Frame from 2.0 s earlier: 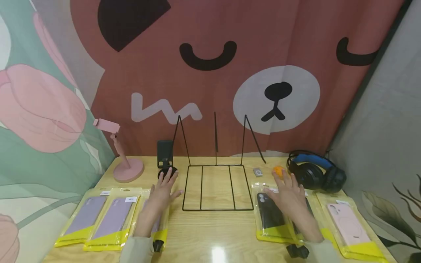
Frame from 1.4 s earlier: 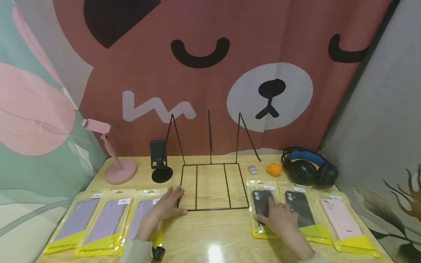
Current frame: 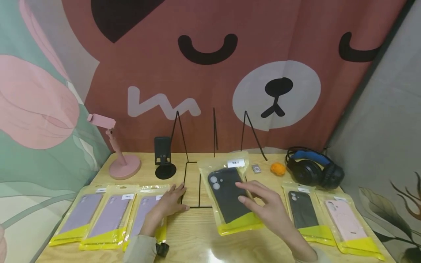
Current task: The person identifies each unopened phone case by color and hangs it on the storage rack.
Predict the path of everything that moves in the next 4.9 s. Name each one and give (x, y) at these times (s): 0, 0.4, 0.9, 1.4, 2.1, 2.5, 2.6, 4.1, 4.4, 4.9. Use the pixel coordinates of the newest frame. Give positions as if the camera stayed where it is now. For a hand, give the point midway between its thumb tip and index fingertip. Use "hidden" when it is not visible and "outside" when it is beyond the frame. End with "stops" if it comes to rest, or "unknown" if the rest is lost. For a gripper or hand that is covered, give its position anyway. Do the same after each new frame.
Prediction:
black phone case in yellow packet: (230, 196) (223, 184) (219, 170) (215, 146) (213, 134) stops
black phone case in yellow packet: (305, 212) (305, 212) (305, 212) (305, 212) (305, 212) (305, 212) hidden (254, 201) (230, 186) (222, 182)
right hand: (240, 192) (233, 183) (228, 166) (224, 145) (250, 159) (299, 201) unknown

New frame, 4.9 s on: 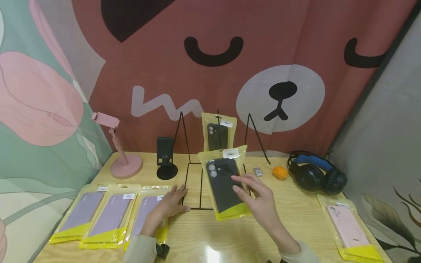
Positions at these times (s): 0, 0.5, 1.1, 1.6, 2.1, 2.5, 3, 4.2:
black phone case in yellow packet: (226, 184) (222, 170) (219, 151) (219, 147) stops
pink phone case in yellow packet: (349, 227) (349, 227) (349, 227) (349, 227) (349, 227) (346, 224) (343, 228) (280, 198)
right hand: (235, 184) (230, 169) (226, 154) (261, 190) (339, 232) (342, 233) (342, 231) (292, 202)

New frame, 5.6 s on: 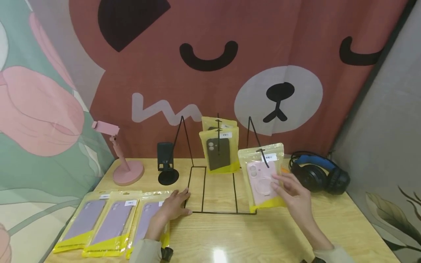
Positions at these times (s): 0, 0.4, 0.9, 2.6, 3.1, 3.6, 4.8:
pink phone case in yellow packet: (264, 178) (254, 155) stops
purple phone case in yellow packet: (86, 221) (86, 221) (86, 221) hidden (77, 209) (144, 198) (177, 170)
right hand: (276, 183) (263, 159) (271, 175) (255, 205) stops

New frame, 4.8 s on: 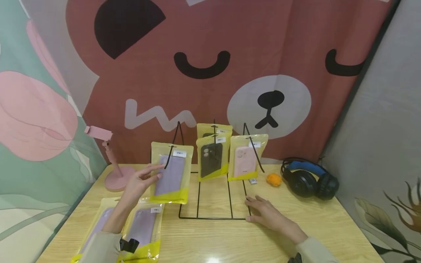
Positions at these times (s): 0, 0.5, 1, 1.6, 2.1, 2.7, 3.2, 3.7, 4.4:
purple phone case in yellow packet: (170, 173) (177, 153) (182, 146) stops
purple phone case in yellow packet: (101, 227) (101, 227) (101, 227) (101, 227) (102, 224) (124, 194) (151, 206) (159, 202) (172, 172)
left hand: (164, 171) (171, 151) (158, 166) (112, 223) (99, 216) (105, 191) (137, 202) (150, 195) (164, 169)

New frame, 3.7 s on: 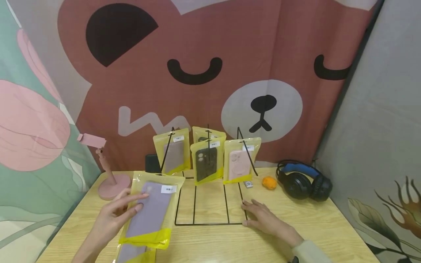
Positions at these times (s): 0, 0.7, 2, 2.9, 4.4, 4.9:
purple phone case in yellow packet: (151, 210) (167, 178) (170, 156) stops
purple phone case in yellow packet: (135, 253) (135, 253) (135, 253) (130, 235) hidden (143, 191)
left hand: (144, 202) (159, 175) (142, 221) (133, 232) (140, 197) (153, 183)

